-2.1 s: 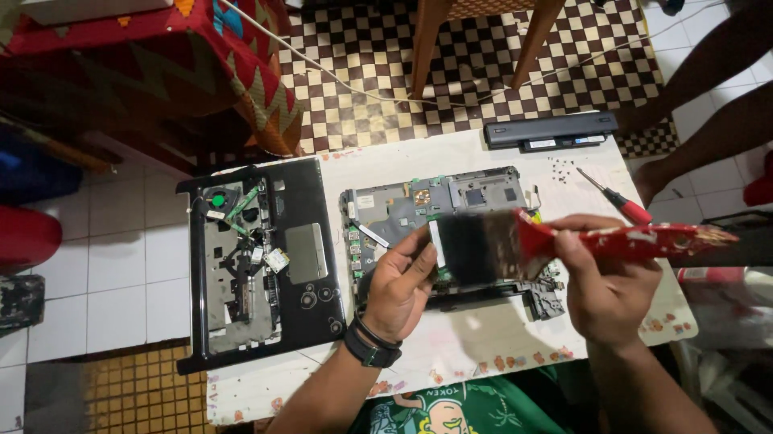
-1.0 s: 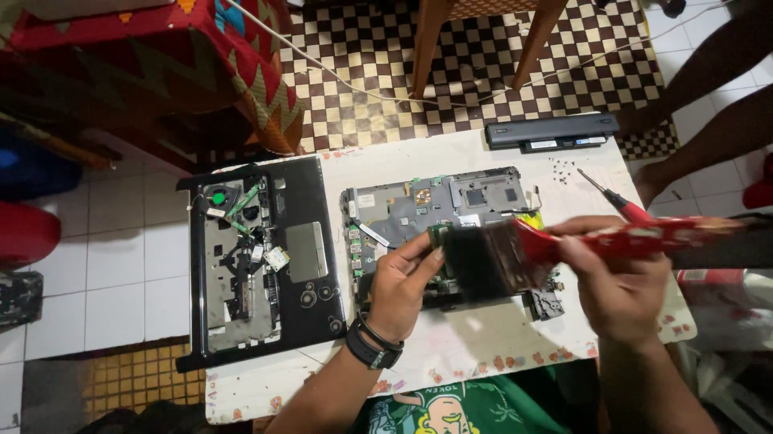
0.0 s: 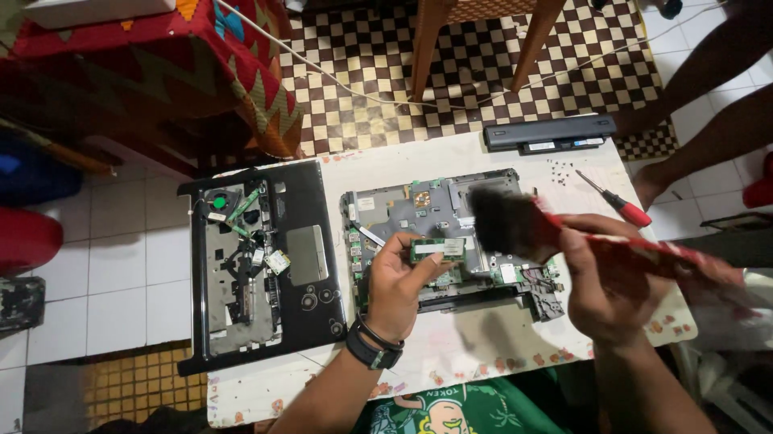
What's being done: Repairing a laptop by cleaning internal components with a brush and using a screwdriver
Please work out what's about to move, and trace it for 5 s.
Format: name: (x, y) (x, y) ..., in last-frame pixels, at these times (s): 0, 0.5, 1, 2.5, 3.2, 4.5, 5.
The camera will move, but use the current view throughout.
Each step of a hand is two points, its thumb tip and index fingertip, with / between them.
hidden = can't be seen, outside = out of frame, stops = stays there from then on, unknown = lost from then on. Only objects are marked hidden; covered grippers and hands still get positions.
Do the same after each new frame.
red-handled paintbrush: (574, 241) (561, 259) (595, 247) (597, 228) (588, 262) (590, 263) (596, 252)
green RAM module: (438, 250) (425, 248) (437, 242) (431, 249) (460, 246) (465, 246) (469, 249)
left hand: (438, 256)/(427, 243) (436, 255)/(426, 231) (429, 248)/(426, 236) (426, 248)/(419, 239) (462, 247)/(456, 226) (465, 253)/(455, 227) (463, 279)/(457, 231)
right hand: (569, 231)/(569, 223) (546, 255)/(545, 239) (611, 251)/(610, 231) (599, 246)/(594, 236) (596, 302)/(582, 268) (571, 296)/(567, 245) (495, 287)/(486, 218)

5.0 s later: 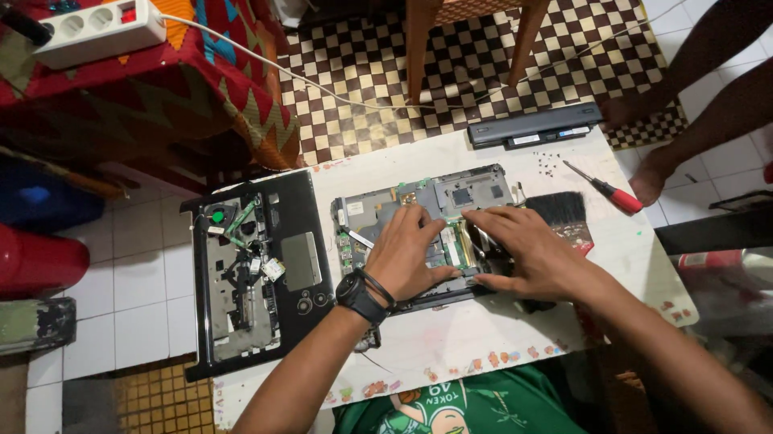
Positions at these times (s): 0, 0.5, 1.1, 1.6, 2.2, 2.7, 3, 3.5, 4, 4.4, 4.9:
right hand: (479, 281)/(466, 214) (473, 279)/(458, 216) (471, 278)/(462, 218) (470, 278)/(461, 217) (470, 275)/(463, 216) (470, 270)/(463, 217) (469, 272)/(465, 248) (465, 276)/(463, 268) (464, 274)/(463, 268) (465, 274)/(464, 269) (467, 270)/(468, 237)

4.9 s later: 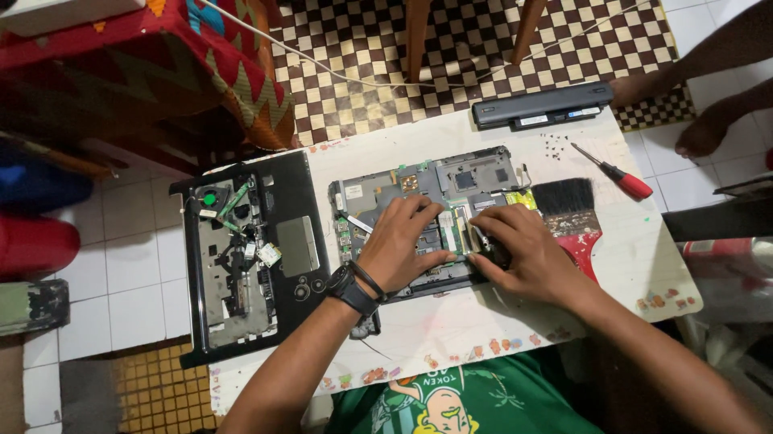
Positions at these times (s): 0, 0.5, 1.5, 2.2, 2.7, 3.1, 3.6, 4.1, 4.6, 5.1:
left hand: (448, 257)/(442, 209) (452, 260)/(444, 213) (458, 258)/(447, 210) (462, 257)/(450, 204) (460, 256)/(452, 213) (457, 255)/(447, 227) (448, 251)/(448, 232) (442, 244)/(447, 227) (445, 248)/(441, 227) (443, 254)/(439, 223)
right hand: (471, 258)/(473, 223) (474, 256)/(471, 227) (481, 247)/(475, 221) (482, 231)/(469, 211) (483, 234)/(470, 215) (488, 232)/(473, 214) (490, 235)/(471, 216) (485, 236)/(477, 218) (473, 241)/(473, 230) (449, 233)/(479, 223)

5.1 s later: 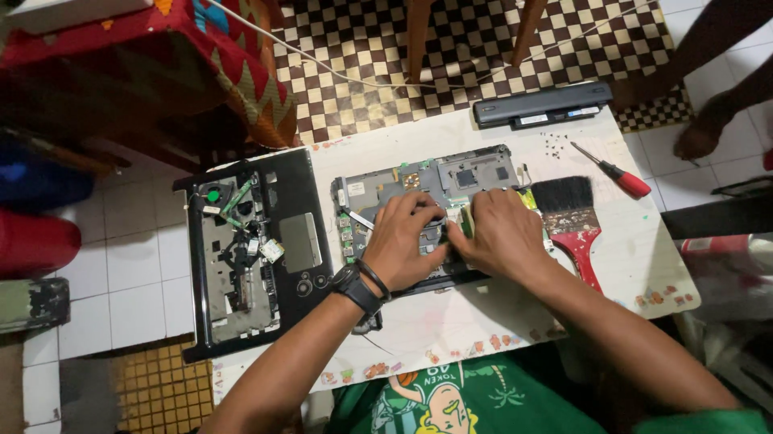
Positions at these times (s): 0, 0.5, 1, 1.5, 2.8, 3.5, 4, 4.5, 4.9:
right hand: (451, 229)/(481, 219) (447, 228)/(479, 212) (447, 221)/(481, 209) (447, 220)/(480, 212) (447, 219)/(478, 210) (454, 233)/(484, 221) (454, 235)/(486, 224) (454, 245)/(487, 234) (453, 245)/(483, 234)

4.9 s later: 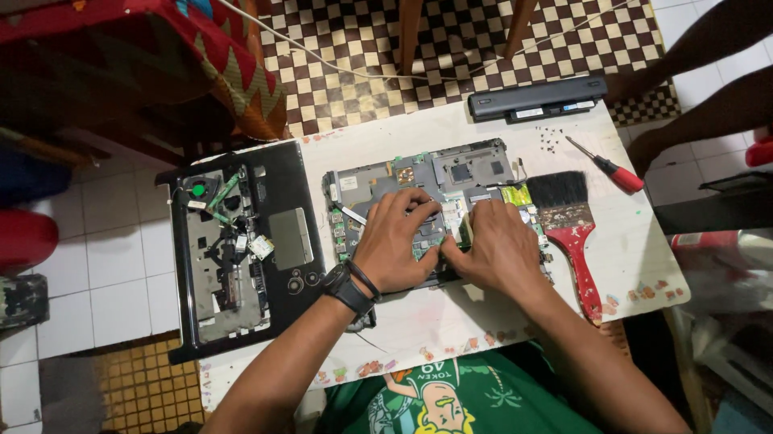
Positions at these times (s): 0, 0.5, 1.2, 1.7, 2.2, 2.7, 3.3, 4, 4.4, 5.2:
left hand: (434, 251)/(438, 211) (432, 247)/(441, 215) (430, 250)/(436, 210) (431, 249)/(433, 209) (431, 248)/(432, 209) (432, 248)/(433, 208) (426, 253)/(433, 206) (378, 284)/(377, 235) (388, 292)/(380, 251) (394, 296)/(380, 258)
right hand: (446, 242)/(476, 230) (447, 239)/(475, 225) (441, 220)/(472, 207) (439, 214)/(473, 205) (440, 216)/(473, 211) (446, 232)/(474, 222) (450, 241)/(478, 232) (451, 241)/(479, 232) stops

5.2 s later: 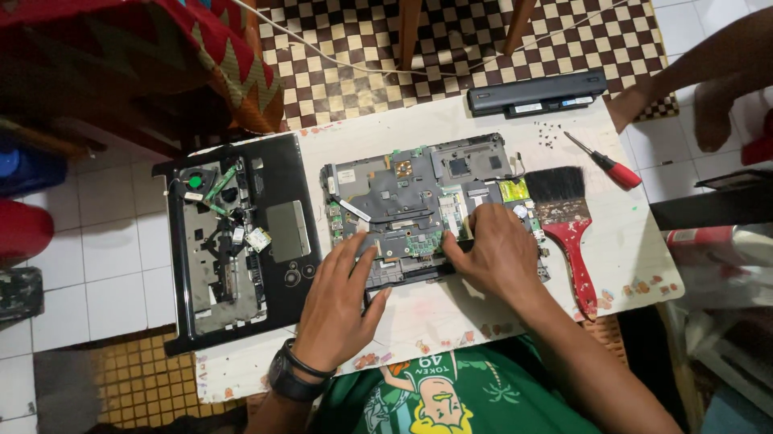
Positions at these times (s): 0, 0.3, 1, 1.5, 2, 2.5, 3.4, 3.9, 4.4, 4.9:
left hand: (388, 287)/(375, 250) (388, 286)/(376, 247) (386, 285)/(374, 249) (384, 284)/(373, 249) (384, 287)/(372, 249) (382, 285)/(370, 249) (386, 290)/(372, 249) (374, 283)/(369, 254) (259, 244)/(241, 221) (275, 255)/(261, 240)

